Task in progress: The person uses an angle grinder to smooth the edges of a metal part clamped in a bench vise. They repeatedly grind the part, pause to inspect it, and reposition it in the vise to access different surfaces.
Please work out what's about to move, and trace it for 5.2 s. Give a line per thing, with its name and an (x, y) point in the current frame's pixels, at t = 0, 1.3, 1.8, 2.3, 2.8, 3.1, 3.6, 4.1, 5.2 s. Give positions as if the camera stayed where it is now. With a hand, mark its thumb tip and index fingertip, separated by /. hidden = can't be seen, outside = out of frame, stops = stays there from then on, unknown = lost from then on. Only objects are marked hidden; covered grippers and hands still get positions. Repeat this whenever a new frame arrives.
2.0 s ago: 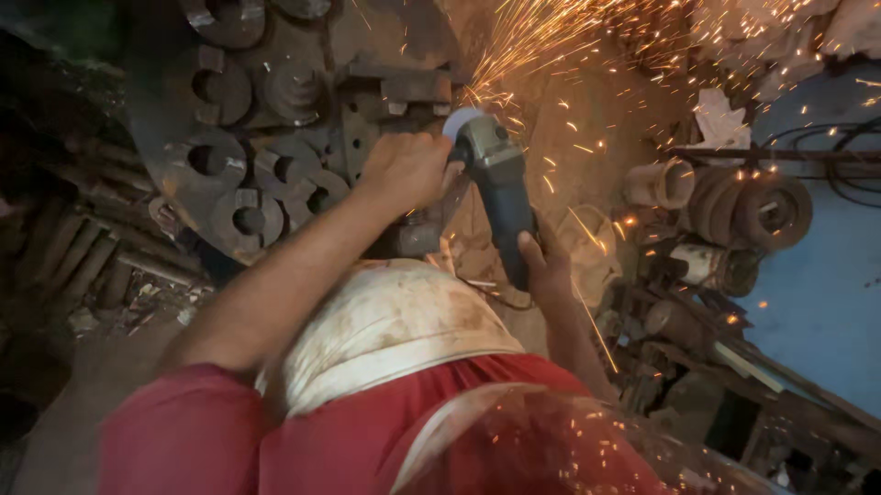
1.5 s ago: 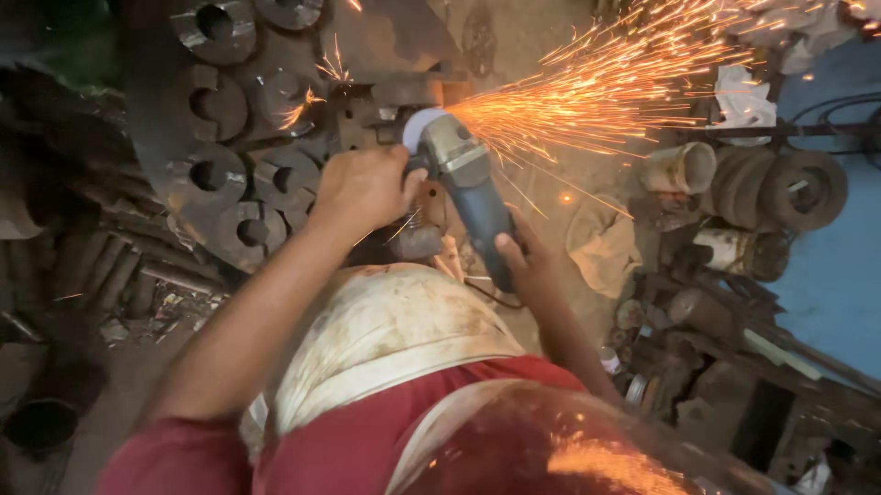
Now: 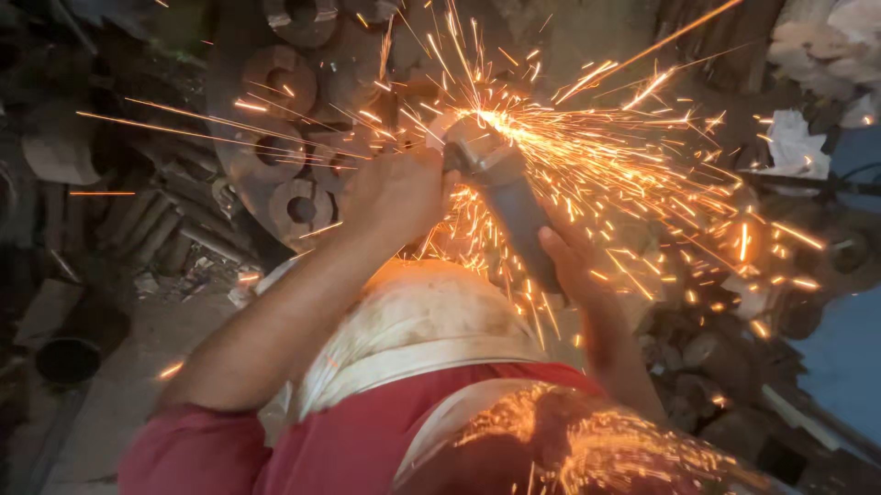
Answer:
blue angle grinder: (507, 193) (525, 173) (518, 169) (520, 169) (518, 170) (532, 175) (524, 186) (509, 189) (502, 194)
left hand: (450, 181)/(425, 180) (464, 187)/(451, 177) (457, 200)/(453, 176) (463, 226)/(449, 170) (461, 225)/(445, 162) (467, 199)/(462, 160) (468, 193)/(450, 176) (460, 189)/(446, 170) (445, 183)/(442, 159)
right hand: (545, 232)/(542, 205) (581, 205)/(572, 188) (580, 205)/(569, 178) (579, 200)/(566, 177) (577, 206)/(561, 182) (587, 213)/(577, 191) (553, 245)/(570, 208) (542, 246)/(547, 208) (528, 246)/(529, 210)

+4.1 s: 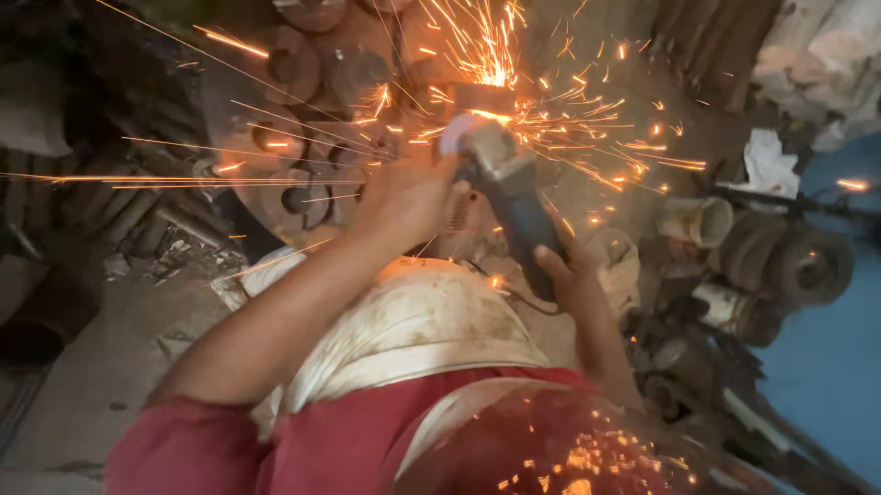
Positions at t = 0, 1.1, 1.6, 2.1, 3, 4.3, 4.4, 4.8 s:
blue angle grinder: (511, 193) (503, 197) (507, 192) (506, 197) (504, 193) (512, 194) (515, 198) (488, 191)
left hand: (464, 191)/(450, 170) (449, 183)/(447, 158) (453, 182)/(446, 169) (454, 185)/(442, 172) (454, 189)/(443, 171) (462, 189)/(452, 166) (468, 193)/(456, 164) (443, 184)/(422, 169)
right hand: (538, 251)/(544, 213) (525, 251)/(527, 214) (527, 246)/(531, 210) (525, 248)/(531, 210) (531, 242)/(531, 209) (537, 247)/(545, 218) (539, 254)/(545, 222) (517, 246)/(525, 213)

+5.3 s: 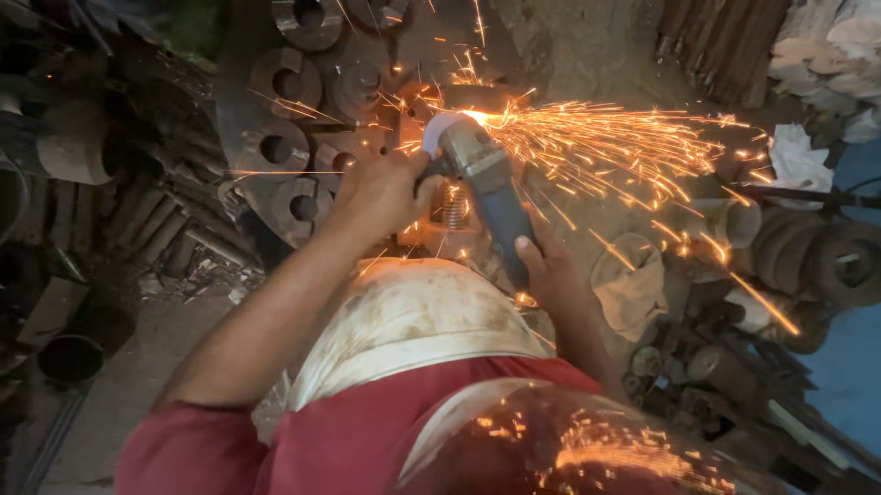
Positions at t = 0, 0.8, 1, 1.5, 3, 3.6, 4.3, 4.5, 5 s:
blue angle grinder: (489, 188) (499, 193) (507, 191) (506, 192) (492, 190) (486, 186) (497, 189) (509, 189) (511, 196)
left hand: (438, 183)/(422, 167) (447, 184)/(431, 174) (453, 179)/(435, 172) (457, 180)/(439, 170) (441, 182)/(419, 169) (437, 180)/(417, 172) (445, 183)/(426, 174) (459, 179)/(439, 169) (463, 185)/(440, 169)
right hand: (524, 243)/(529, 209) (533, 243)/(537, 209) (535, 238)/(538, 206) (537, 239)/(535, 207) (529, 239)/(530, 210) (527, 235)/(526, 206) (533, 236)/(536, 208) (542, 234)/(542, 210) (541, 241)/(544, 217)

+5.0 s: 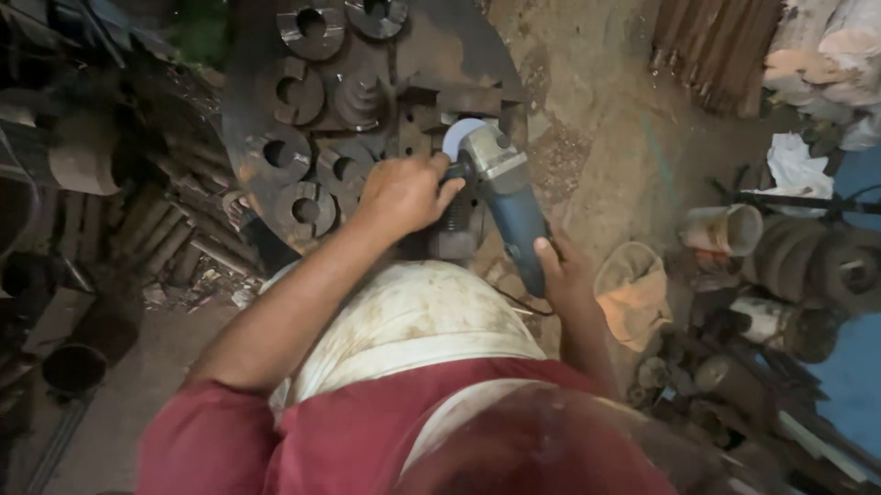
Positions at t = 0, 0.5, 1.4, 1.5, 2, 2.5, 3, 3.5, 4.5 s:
blue angle grinder: (508, 197) (502, 191) (508, 193) (504, 196) (501, 192) (486, 190) (515, 194) (539, 195) (524, 236)
left hand: (460, 185)/(438, 171) (450, 185)/(431, 171) (460, 186)/(442, 165) (457, 185)/(438, 169) (446, 187)/(426, 179) (435, 186)/(417, 178) (469, 183)/(450, 171) (494, 180)/(481, 164) (466, 251)/(450, 225)
right hand: (538, 242)/(541, 218) (536, 234)/(535, 209) (543, 238)/(543, 214) (537, 240)/(537, 221) (535, 233)/(530, 208) (521, 229)/(527, 204) (548, 234)/(553, 213) (568, 237)/(573, 217) (582, 308)/(552, 241)

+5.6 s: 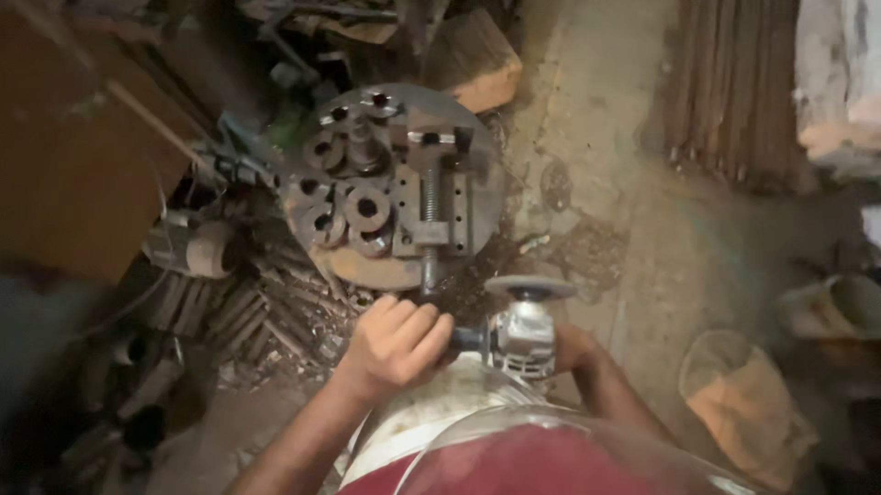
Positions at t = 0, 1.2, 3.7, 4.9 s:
blue angle grinder: (524, 334) (513, 111) hidden hidden
left hand: (443, 346)/(446, 314) (450, 443)/(428, 463) (494, 386)/(499, 412) (516, 460)/(513, 461)
right hand: (525, 382)/(500, 337) (513, 144)/(516, 134) (482, 218)/(469, 204) unknown

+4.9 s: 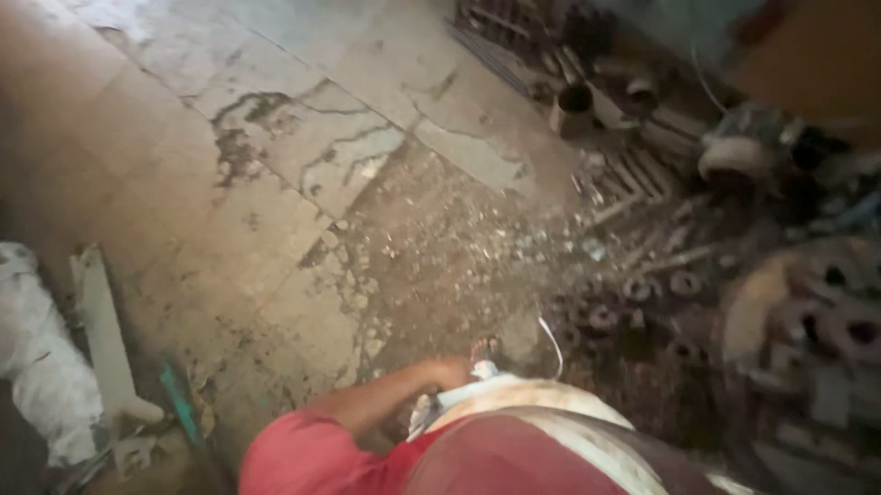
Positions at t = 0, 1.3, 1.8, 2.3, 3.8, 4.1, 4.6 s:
steel vise screw with handle bar: (822, 397) (822, 397) (812, 396) (822, 401) (840, 405) (786, 416) (790, 422)
left hand: (486, 388)/(479, 385) (438, 435)/(427, 407) (428, 436)/(417, 422) (424, 385)/(413, 375) (712, 391)/(705, 381) (609, 347)/(597, 340) (523, 265)/(520, 260)

